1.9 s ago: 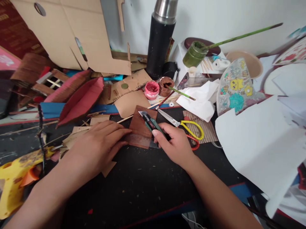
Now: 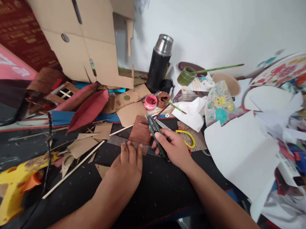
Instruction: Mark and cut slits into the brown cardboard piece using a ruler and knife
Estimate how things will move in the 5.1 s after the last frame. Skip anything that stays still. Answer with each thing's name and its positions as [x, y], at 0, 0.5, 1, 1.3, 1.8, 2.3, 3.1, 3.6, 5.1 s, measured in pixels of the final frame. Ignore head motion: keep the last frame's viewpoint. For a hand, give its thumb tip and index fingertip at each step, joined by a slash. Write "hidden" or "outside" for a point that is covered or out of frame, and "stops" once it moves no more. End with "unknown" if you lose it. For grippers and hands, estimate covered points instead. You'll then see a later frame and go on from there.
green and black utility knife: [157, 137] [153, 142] [152, 139] [149, 141] [149, 142] [149, 143] [146, 145] stops
left hand: [130, 161]/[140, 147] [132, 162]/[142, 148] [136, 163]/[141, 149] stops
right hand: [155, 133]/[155, 142] [151, 143]/[151, 145] [155, 145]/[149, 139] [154, 147]/[147, 138] [155, 148]/[150, 141] [155, 149]/[150, 141] [161, 150]/[149, 141] stops

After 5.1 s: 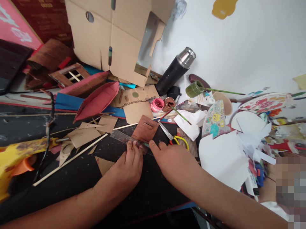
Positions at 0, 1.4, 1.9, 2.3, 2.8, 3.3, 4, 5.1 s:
green and black utility knife: [148, 146] [156, 145] [156, 149] [156, 148] [154, 148] [154, 147] [158, 149] [154, 147]
right hand: [162, 153]/[152, 143] [163, 151]/[157, 144] [163, 153]/[158, 148] [162, 153]/[159, 148] [162, 153]/[157, 148] [161, 152]/[157, 149] [165, 155]/[161, 149] [165, 154]/[157, 146]

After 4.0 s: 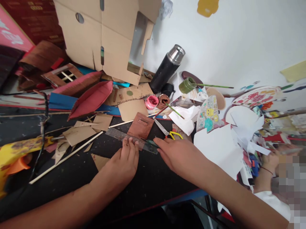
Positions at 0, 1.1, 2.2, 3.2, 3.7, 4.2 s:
right hand: [160, 149]/[157, 144] [160, 148]/[152, 142] [159, 149]/[157, 146] [160, 150]/[156, 146] [161, 151]/[151, 141] [159, 148]/[155, 142]

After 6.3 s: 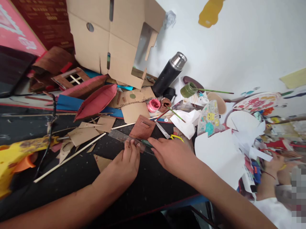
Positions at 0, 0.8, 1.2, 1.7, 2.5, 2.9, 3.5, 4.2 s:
green and black utility knife: [148, 143] [147, 143] [147, 143] [147, 143] [145, 143] [148, 145] [151, 145] [155, 147]
right hand: [154, 148]/[150, 144] [154, 148]/[150, 144] [153, 148]/[149, 143] [153, 147]/[150, 143] [157, 149]/[151, 143] [159, 150]/[152, 144] [164, 152]/[155, 146] [163, 152]/[159, 148]

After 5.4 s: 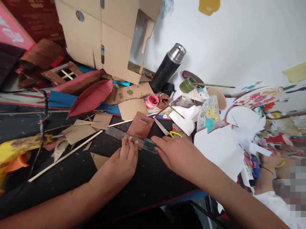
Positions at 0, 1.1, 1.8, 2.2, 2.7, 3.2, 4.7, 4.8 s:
green and black utility knife: [151, 142] [143, 139] [143, 140] [146, 141] [148, 143] stops
right hand: [157, 147]/[154, 144] [152, 143]/[148, 141] [155, 145]/[148, 140] [158, 146]/[152, 143] [160, 148]/[153, 143] stops

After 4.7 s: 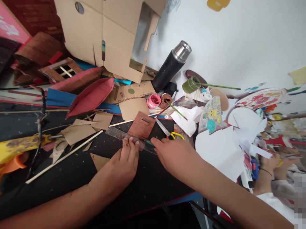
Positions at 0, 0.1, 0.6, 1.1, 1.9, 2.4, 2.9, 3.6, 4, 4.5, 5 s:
green and black utility knife: [151, 143] [151, 143] [150, 143] [149, 141] [145, 140] [144, 140] [149, 142] [152, 144] [159, 139] [163, 139] [162, 140]
clear plastic ruler: [131, 140] [132, 140] [131, 140] [131, 140] [131, 139] [131, 140] [131, 140] [131, 140] [134, 140] [136, 143] [137, 144]
left hand: [131, 159]/[138, 144] [131, 158]/[138, 144] [131, 158]/[138, 144] [131, 159]/[138, 144] [131, 158]/[138, 143] [131, 158]/[138, 143] [130, 159]/[139, 144] [130, 159]/[138, 145] [129, 148]/[135, 146] [129, 141]/[132, 130] [124, 140]/[131, 130]
right hand: [159, 148]/[156, 146] [160, 148]/[157, 146] [158, 148]/[156, 146] [156, 145]/[154, 144] [153, 144]/[150, 141] [156, 146]/[150, 142] [158, 147]/[155, 145] [158, 150]/[155, 146] [157, 146]/[155, 142] [156, 139]/[154, 137] [155, 136]/[152, 133]

